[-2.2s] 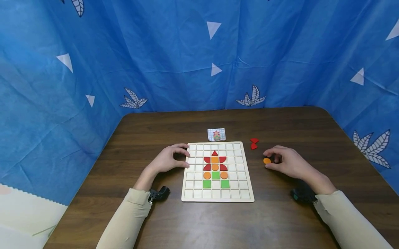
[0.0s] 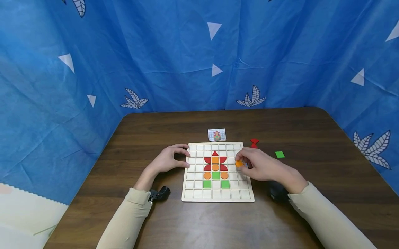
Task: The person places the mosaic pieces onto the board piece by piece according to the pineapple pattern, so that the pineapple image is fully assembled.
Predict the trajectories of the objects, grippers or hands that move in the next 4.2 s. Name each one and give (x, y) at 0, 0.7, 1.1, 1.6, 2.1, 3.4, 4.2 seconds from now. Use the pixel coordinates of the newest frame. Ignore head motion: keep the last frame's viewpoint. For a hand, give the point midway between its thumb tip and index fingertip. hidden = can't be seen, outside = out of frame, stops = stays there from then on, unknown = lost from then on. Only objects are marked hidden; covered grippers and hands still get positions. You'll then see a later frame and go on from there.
orange round mosaic piece: (239, 164) (218, 179) (216, 184) stops
right hand: (239, 168) (216, 184) (214, 189) (214, 189) (222, 176) (253, 146) (254, 149)

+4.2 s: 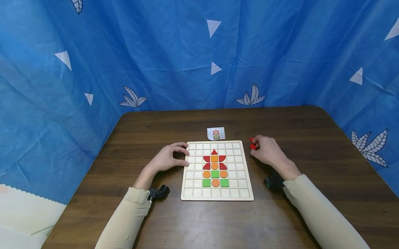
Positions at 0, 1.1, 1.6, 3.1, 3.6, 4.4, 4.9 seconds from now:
red quarter-circle mosaic piece: (253, 147) (230, 154) (214, 172) (206, 191) stops
right hand: (254, 148) (231, 159) (214, 177) (208, 195) (207, 196) (209, 198) (224, 162)

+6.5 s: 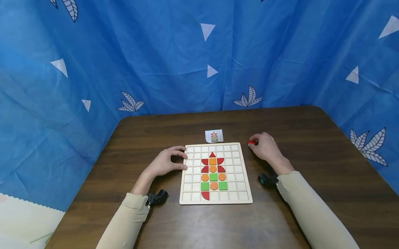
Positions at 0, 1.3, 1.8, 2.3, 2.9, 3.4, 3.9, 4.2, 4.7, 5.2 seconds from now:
red quarter-circle mosaic piece: (252, 142) (252, 150) (253, 149) (252, 149) (252, 149) (253, 150) (252, 149) (246, 151) (234, 164) (222, 180)
right hand: (251, 143) (251, 150) (251, 151) (250, 150) (251, 151) (251, 152) (249, 150) (243, 153) (232, 168) (221, 186)

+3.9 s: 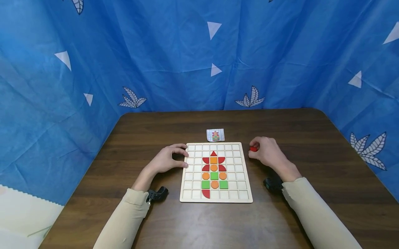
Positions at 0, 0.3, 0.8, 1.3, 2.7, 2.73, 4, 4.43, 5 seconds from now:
red quarter-circle mosaic piece: (254, 149) (248, 150) (235, 163) (224, 179) (224, 191) stops
right hand: (251, 150) (244, 152) (234, 167) (222, 184) (219, 196) (219, 196) (235, 178) (266, 154) (279, 156)

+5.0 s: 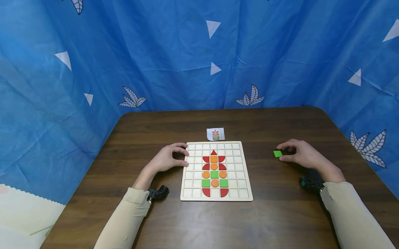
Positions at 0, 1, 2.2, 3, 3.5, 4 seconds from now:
green square mosaic piece: (277, 154) (263, 154) (219, 184) (215, 192) (215, 192) hidden
right hand: (279, 155) (265, 157) (221, 188) (216, 195) (216, 195) unknown

